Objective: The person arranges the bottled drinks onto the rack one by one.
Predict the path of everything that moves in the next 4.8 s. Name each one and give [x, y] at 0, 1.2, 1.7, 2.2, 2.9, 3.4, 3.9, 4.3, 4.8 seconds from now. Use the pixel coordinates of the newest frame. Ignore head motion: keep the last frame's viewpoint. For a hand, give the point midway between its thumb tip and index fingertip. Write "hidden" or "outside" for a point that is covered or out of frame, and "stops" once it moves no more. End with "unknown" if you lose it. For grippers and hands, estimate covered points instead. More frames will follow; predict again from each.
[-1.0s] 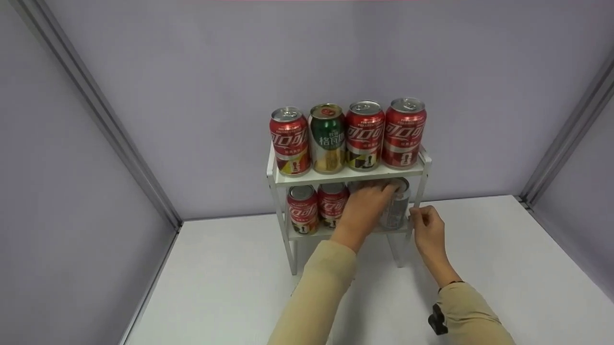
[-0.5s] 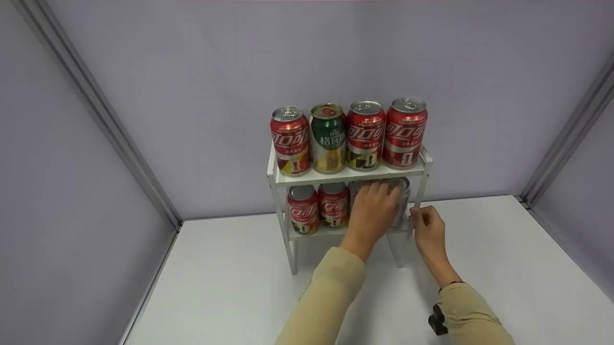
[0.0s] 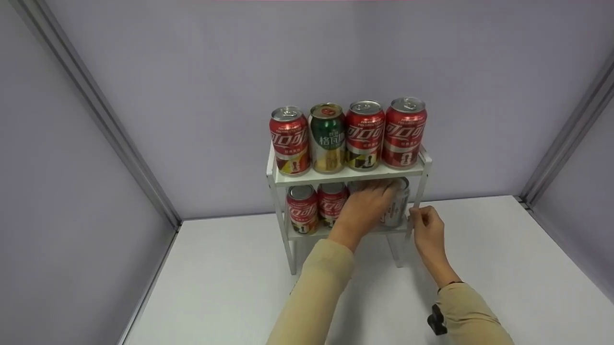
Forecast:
left hand: [390, 190] [389, 190] [396, 193] [394, 191] [396, 188] [397, 190] [399, 195] [403, 191] [394, 190]

